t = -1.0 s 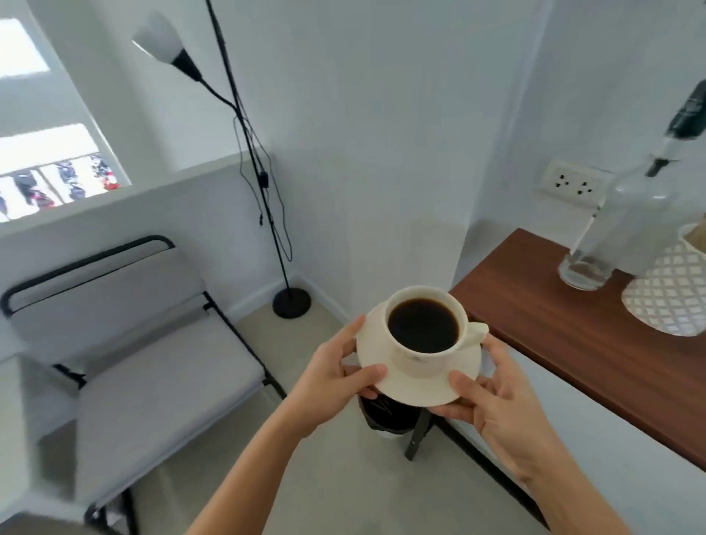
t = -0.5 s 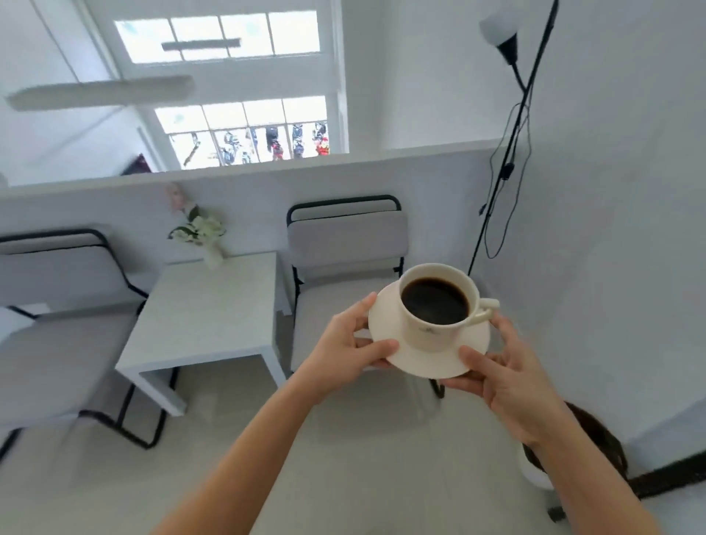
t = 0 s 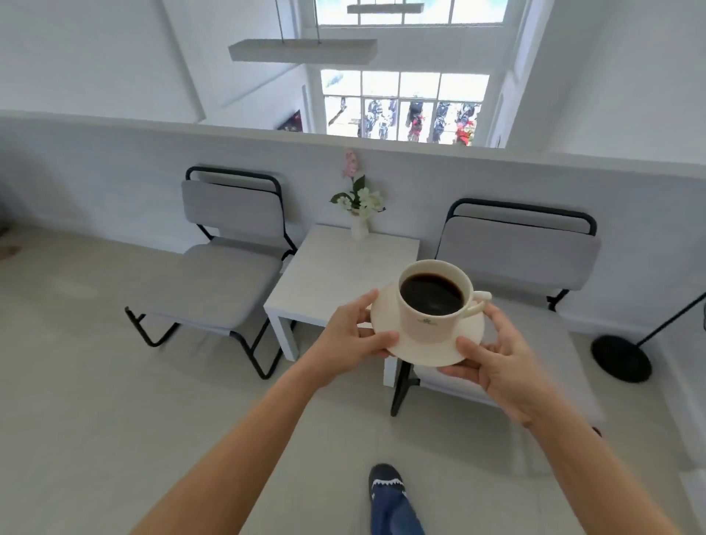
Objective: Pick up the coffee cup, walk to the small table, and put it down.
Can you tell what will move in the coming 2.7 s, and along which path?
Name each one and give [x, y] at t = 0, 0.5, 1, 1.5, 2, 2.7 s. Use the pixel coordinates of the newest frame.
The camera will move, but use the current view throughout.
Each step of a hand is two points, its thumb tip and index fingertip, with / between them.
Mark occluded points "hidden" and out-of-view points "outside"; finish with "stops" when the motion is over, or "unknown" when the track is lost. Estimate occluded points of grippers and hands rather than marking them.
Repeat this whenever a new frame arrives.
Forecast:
white coffee cup with saucer: [429, 312] [341, 234] [337, 227] [343, 262] [339, 284] [338, 288]
left hand: [397, 335]/[398, 293] [322, 252]/[315, 220] [321, 237]/[316, 219] [330, 271]/[328, 256] [326, 292]/[325, 279] [325, 294]/[325, 277]
right hand: [456, 343]/[470, 300] [357, 251]/[362, 227] [340, 232]/[355, 218] [348, 265]/[361, 255] [344, 288]/[355, 277] [345, 298]/[356, 282]

